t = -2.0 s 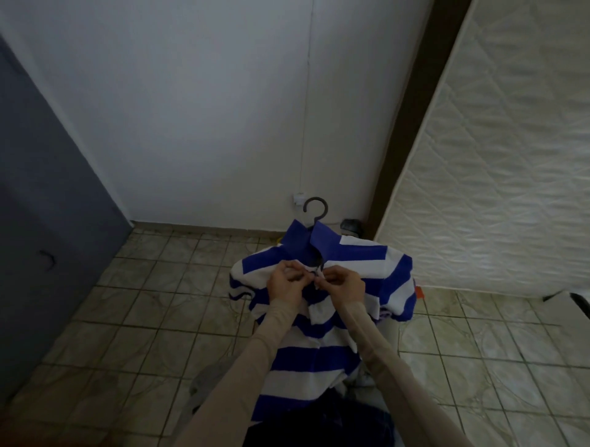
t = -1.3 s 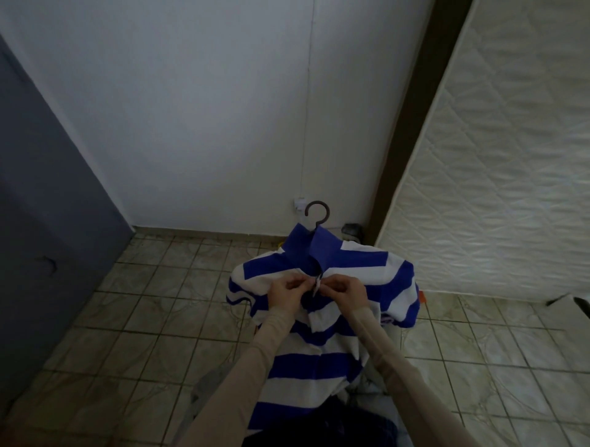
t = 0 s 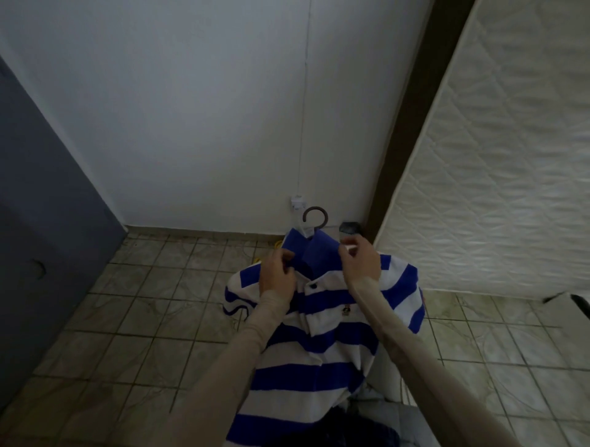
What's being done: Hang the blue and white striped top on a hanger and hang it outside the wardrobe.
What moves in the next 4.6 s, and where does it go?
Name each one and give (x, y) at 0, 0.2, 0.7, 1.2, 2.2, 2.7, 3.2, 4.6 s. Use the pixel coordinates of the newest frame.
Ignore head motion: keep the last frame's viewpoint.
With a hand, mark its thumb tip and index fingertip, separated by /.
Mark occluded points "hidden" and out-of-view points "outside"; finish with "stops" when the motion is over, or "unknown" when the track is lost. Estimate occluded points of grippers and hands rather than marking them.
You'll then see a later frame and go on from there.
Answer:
blue and white striped polo shirt: (315, 334) (318, 332) (313, 327) (303, 319) (326, 283) (335, 284) (332, 281) (317, 304)
dark mauve plastic hanger: (314, 229) (315, 227) (318, 222) (321, 191) (349, 83) (353, 93) (351, 98) (330, 127)
left hand: (285, 267)/(290, 255) (286, 251)/(277, 235) (289, 248)/(283, 244) (279, 217)/(279, 214) (291, 130)/(267, 107) (303, 132)/(280, 142) (260, 146)/(261, 152) (307, 156)/(300, 162)
right hand: (343, 242)/(342, 239) (311, 232)/(324, 227) (309, 235)/(321, 223) (312, 201)/(313, 196) (349, 97)/(353, 116) (348, 92)/(351, 93) (359, 105)/(360, 103) (337, 138)/(334, 131)

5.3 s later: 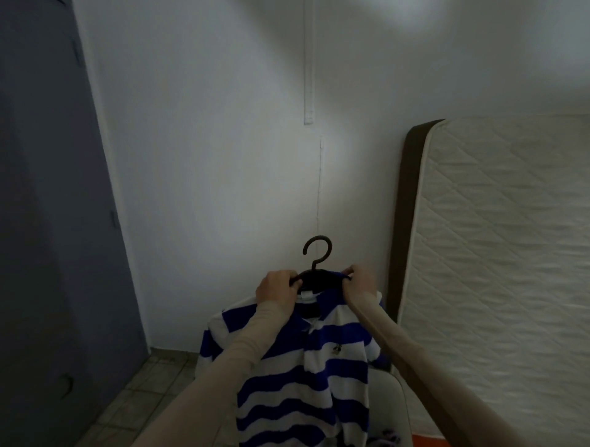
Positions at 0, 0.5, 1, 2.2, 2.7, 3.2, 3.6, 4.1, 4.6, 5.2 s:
blue and white striped polo shirt: (302, 373) (304, 378) (299, 368) (303, 382) (313, 383) (303, 387) (311, 387) (308, 392) (312, 385) (302, 374)
dark mauve plastic hanger: (313, 267) (303, 268) (296, 256) (289, 276) (284, 276) (287, 282) (289, 278) (291, 286) (293, 273) (303, 257)
left hand: (297, 275)/(297, 279) (287, 276)/(288, 282) (280, 266)/(284, 272) (285, 276)/(293, 276) (275, 270)/(281, 272) (281, 277)/(289, 283) (282, 280)/(290, 283) (295, 288)/(302, 287) (292, 272)/(290, 271) (294, 270)/(291, 257)
right hand: (349, 276)/(345, 273) (336, 275)/(334, 283) (329, 286)/(333, 292) (310, 296)/(313, 304) (312, 281)/(309, 286) (309, 284)/(315, 290) (314, 291)/(314, 297) (314, 278)/(314, 281) (316, 280)/(308, 279) (314, 265)/(314, 264)

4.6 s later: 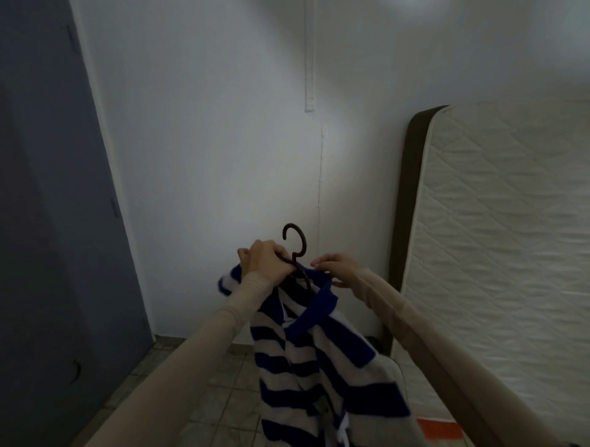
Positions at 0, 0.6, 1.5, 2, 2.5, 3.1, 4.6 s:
blue and white striped polo shirt: (313, 369) (304, 358) (309, 348) (311, 341) (319, 318) (310, 322) hidden
dark mauve plastic hanger: (294, 260) (305, 244) (320, 231) (329, 223) (330, 191) (322, 195) hidden
left hand: (293, 259)/(292, 259) (296, 258)/(292, 245) (277, 245)/(284, 238) (284, 231)/(285, 242) (284, 214)/(277, 221) (275, 218)/(268, 225) unknown
right hand: (317, 267)/(310, 266) (315, 252)/(315, 251) (327, 237)/(329, 240) (337, 228)/(335, 227) (341, 208)/(340, 197) (339, 217)/(341, 208) unknown

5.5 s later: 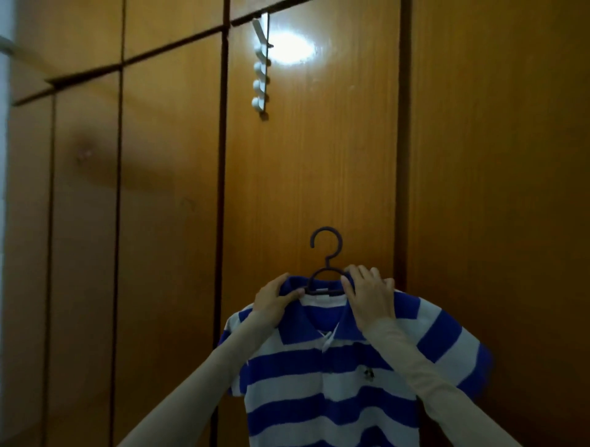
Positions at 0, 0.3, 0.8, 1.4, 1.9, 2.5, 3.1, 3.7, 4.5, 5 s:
blue and white striped polo shirt: (332, 396) (299, 347) (259, 250) (273, 217) (274, 219) (270, 228) (270, 228) (262, 230) (258, 233) (258, 233)
dark mauve plastic hanger: (327, 267) (285, 236) (245, 149) (252, 131) (258, 133) (249, 139) (249, 139) (249, 139) hidden hidden
left hand: (304, 285)/(300, 279) (269, 256)/(270, 254) (236, 163)/(234, 160) (247, 143)/(245, 141) (240, 138)/(246, 141) (249, 180)/(238, 164) (221, 234)/(213, 223) (210, 240)/(212, 242) (242, 278)/(238, 258) (250, 281)/(248, 263)
right hand: (343, 273)/(344, 270) (301, 237)/(301, 238) (262, 150)/(262, 146) (267, 128)/(269, 126) (285, 124)/(291, 131) (275, 178)/(286, 157) (289, 231)/(290, 218) (312, 246)/(307, 235) (276, 280)/(277, 259) (284, 294)/(281, 270)

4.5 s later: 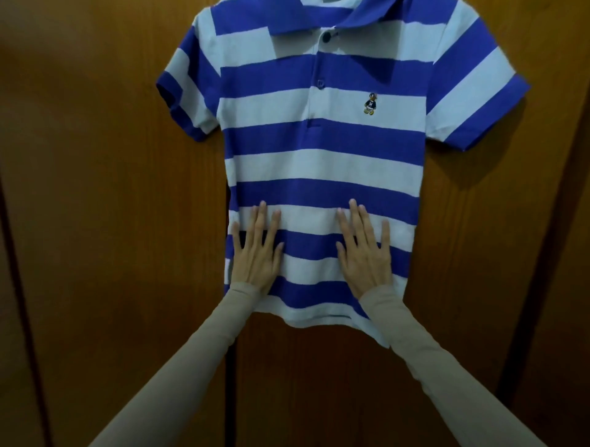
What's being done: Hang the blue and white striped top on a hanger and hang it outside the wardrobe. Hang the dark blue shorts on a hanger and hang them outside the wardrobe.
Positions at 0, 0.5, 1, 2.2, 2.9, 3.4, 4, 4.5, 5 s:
left hand: (283, 240)/(273, 207) (304, 246)/(296, 215) outside unknown
right hand: (342, 242)/(345, 208) (363, 263)/(360, 226) outside unknown

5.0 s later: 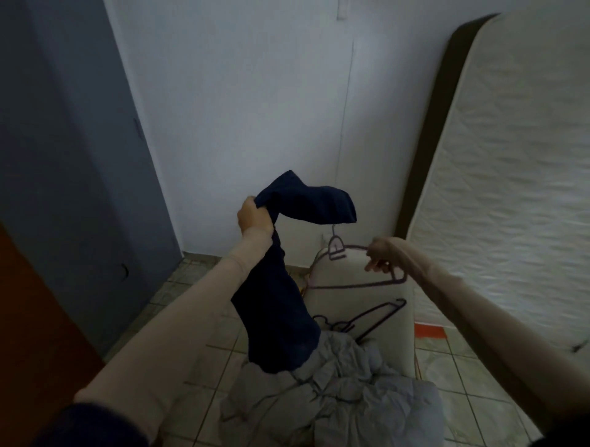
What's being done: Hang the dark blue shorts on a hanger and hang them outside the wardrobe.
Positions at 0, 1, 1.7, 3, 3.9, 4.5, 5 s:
dark blue shorts: (275, 290) (245, 235) (325, 286) (280, 290) (268, 275) (290, 270) (332, 292)
light purple plastic hanger: (338, 253) (331, 224) (368, 160) (308, 163) (310, 204) (317, 213) (324, 223)
left hand: (253, 207)/(265, 203) (230, 119)/(241, 117) (296, 205)/(295, 206) (277, 236)/(281, 222) (260, 178)/(250, 191) (212, 145)/(205, 157) (221, 166)/(220, 180)
right hand: (370, 256)/(369, 266) (284, 240)/(309, 234) (314, 195)/(339, 181) (331, 185)/(320, 189) (305, 210)/(300, 206) (307, 180)/(314, 215) (327, 223)/(326, 228)

